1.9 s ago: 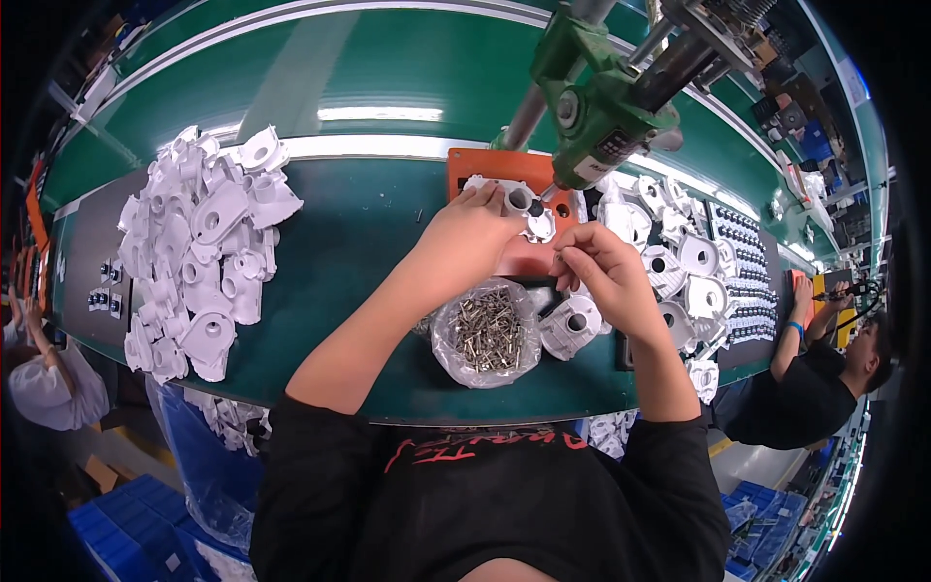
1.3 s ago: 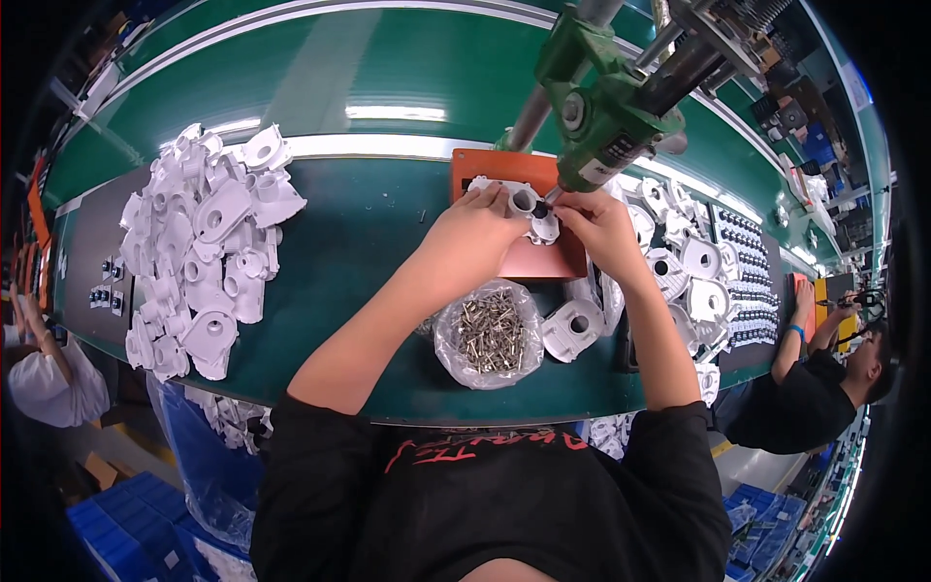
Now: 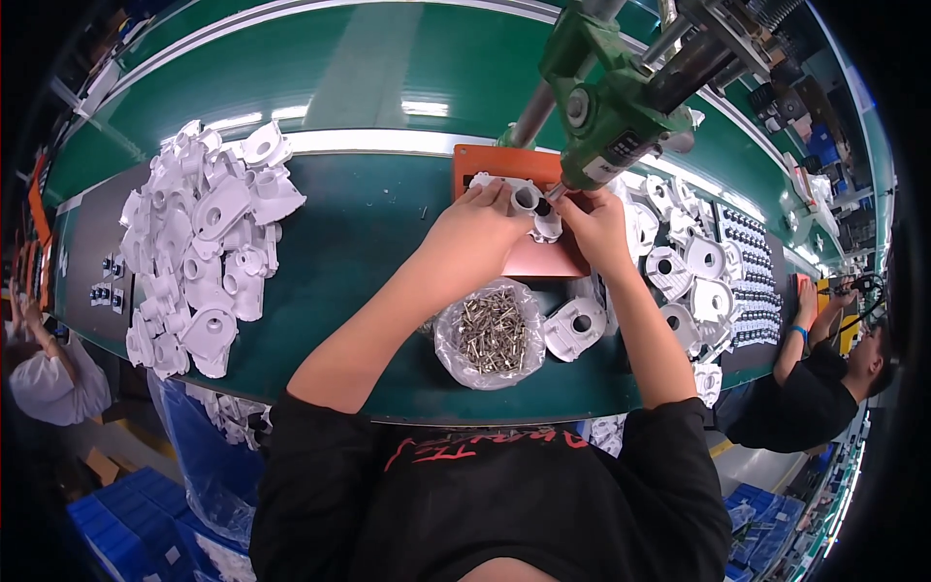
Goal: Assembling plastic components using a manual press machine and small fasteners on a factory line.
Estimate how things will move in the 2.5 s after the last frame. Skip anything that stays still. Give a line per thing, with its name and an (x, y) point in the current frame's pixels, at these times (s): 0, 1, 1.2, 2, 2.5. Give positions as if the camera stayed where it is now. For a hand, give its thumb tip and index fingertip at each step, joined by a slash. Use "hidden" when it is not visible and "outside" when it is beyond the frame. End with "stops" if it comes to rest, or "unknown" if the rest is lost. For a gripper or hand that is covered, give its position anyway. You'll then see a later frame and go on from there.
right hand: (551, 199)/(552, 193) (556, 214)/(555, 204) (558, 215)/(552, 202) (668, 137)/(656, 130) outside

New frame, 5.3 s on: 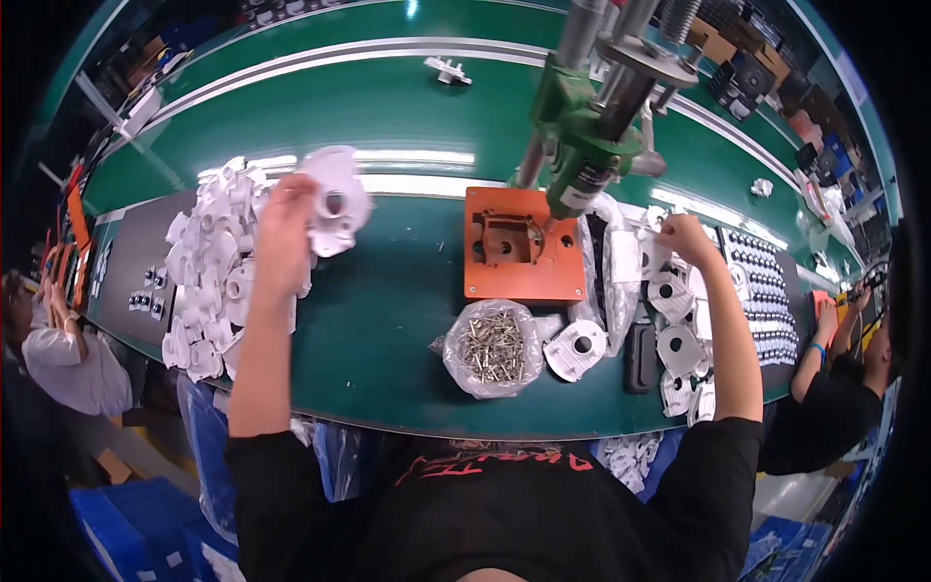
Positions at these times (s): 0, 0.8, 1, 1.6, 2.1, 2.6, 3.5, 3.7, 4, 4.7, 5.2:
white plastic housing with spout: (335, 201) (492, 173) (503, 172) (497, 168) (516, 194) (478, 187) (524, 238) stops
white plastic plate with posts: (655, 242) (538, 207) (549, 183) (538, 213) (553, 207) (513, 212) (543, 244) (539, 242) (530, 241) stops
left hand: (304, 193)/(309, 177) (468, 179)/(469, 181) (482, 190)/(497, 204) (483, 221)/(506, 207) (512, 248)/(524, 226) (509, 249)/(494, 205) (510, 259)/(506, 247) (510, 259)/(507, 249) (510, 263)/(511, 248) stops
right hand: (662, 236)/(667, 235) (547, 240)/(539, 236) (558, 220)/(563, 227) (542, 237)/(541, 245) (556, 240)/(547, 245) (525, 257)/(517, 264) (601, 243)/(602, 237) (599, 230)/(605, 223) (604, 232)/(608, 227) (598, 236)/(603, 235) (593, 234)/(596, 229)

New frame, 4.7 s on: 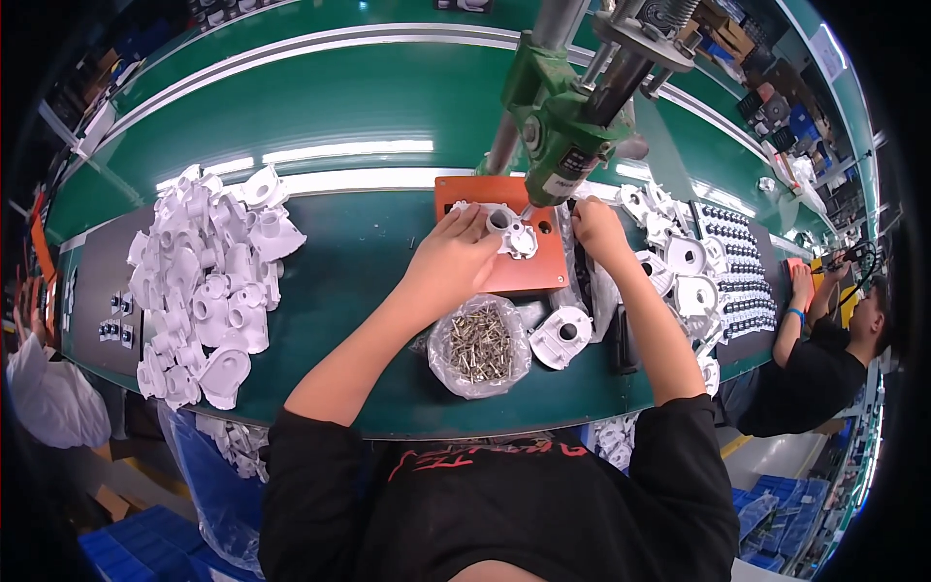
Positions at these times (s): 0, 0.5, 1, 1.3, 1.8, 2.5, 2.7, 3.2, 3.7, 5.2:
small black plastic insert: hidden hidden (578, 206) (570, 212) (537, 219) (522, 228) stops
right hand: (574, 217)/(579, 216) (568, 216)/(571, 211) (585, 205)/(585, 202) (575, 204)/(574, 204) (545, 221)/(547, 211) (525, 228)/(527, 215) (529, 225)/(530, 215) (532, 225)/(530, 217) (544, 216)/(539, 210) (526, 223)/(528, 218)

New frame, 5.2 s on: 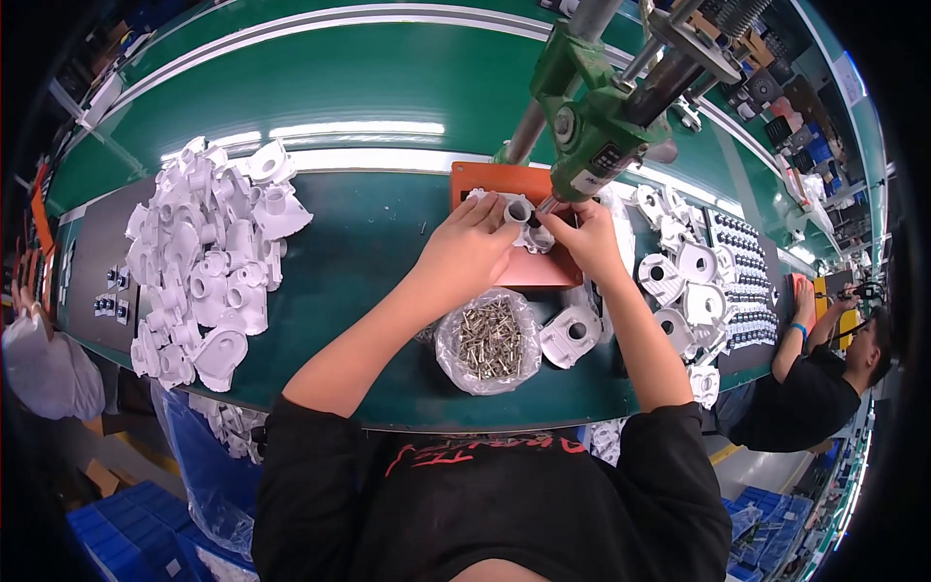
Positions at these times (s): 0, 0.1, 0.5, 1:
right hand: (543, 216)/(546, 211) (547, 222)/(547, 215) (551, 249)/(539, 228) (701, 151)/(687, 137)

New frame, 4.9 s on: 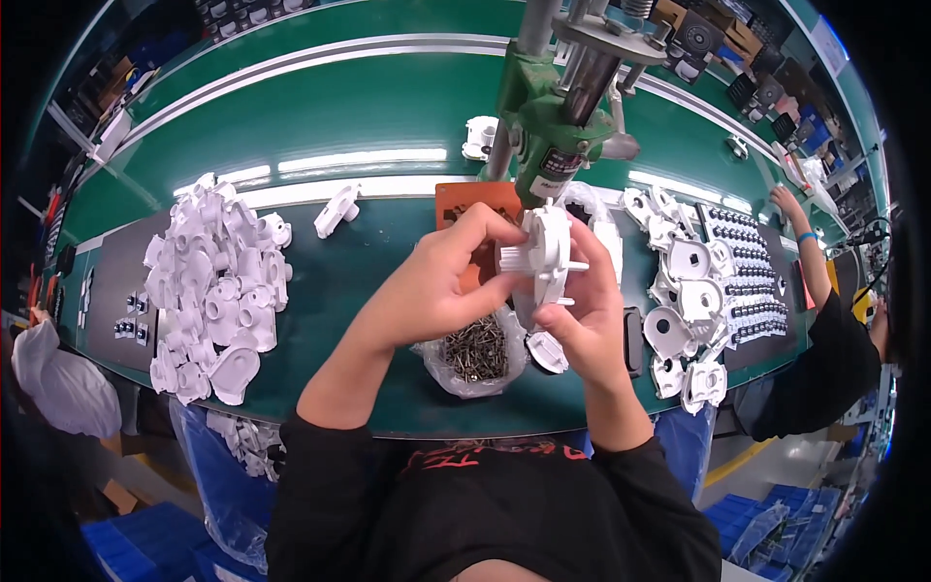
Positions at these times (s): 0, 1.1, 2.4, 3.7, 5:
white plastic housing with spout: (521, 258) (502, 228) (489, 225) stops
white plastic plate with posts: (551, 259) (526, 242) (518, 244) (509, 245) (518, 246)
small black plastic insert: hidden hidden (589, 271) (517, 233) (516, 230)
left hand: (512, 279)/(513, 237) (485, 252)/(486, 243) (482, 251)/(484, 244) stops
right hand: (530, 314)/(557, 217) (594, 271)/(595, 254) (593, 275)/(594, 267) (521, 254)/(520, 236) (544, 248)/(542, 241)

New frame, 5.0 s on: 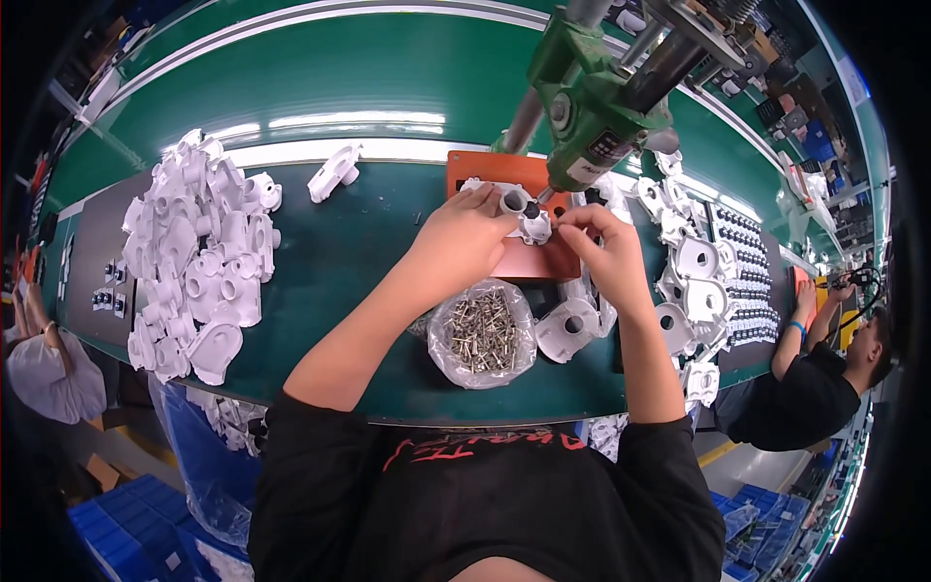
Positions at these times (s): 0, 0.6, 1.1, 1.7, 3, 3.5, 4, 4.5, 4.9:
white plastic housing with spout: (515, 207) (514, 206) (514, 206) (512, 207) (525, 209) (510, 210) (505, 215) (324, 114) (324, 114)
white plastic plate with posts: (534, 227) (533, 230) (533, 229) (528, 230) (546, 228) (531, 229) (497, 237) (326, 122) (326, 122)
white plastic housing with spout: (336, 172) (336, 172) (336, 172) (336, 172) (336, 172) (336, 172) (336, 172) (347, 157) (345, 131)
metal press lever: hidden hidden hidden hidden (730, 118) (713, 201) (646, 104) stops
small metal pin: (556, 223) (536, 202) (535, 203) (532, 205) hidden hidden hidden hidden hidden
left hand: (491, 237)/(501, 221) (490, 239)/(501, 222) (491, 240)/(501, 222) (491, 240)/(502, 223) (504, 241)/(518, 225) (485, 231)/(489, 208) (478, 213)/(488, 195) (358, 154)/(329, 120) (329, 143)/(326, 112)
right hand: (561, 232)/(558, 225) (535, 207)/(535, 196) (540, 208)/(537, 205) (542, 221)/(539, 202) (810, 122)/(801, 116) (835, 248)/(744, 248) (666, 99)/(662, 93) (662, 241)/(672, 215) (675, 215)/(685, 209)

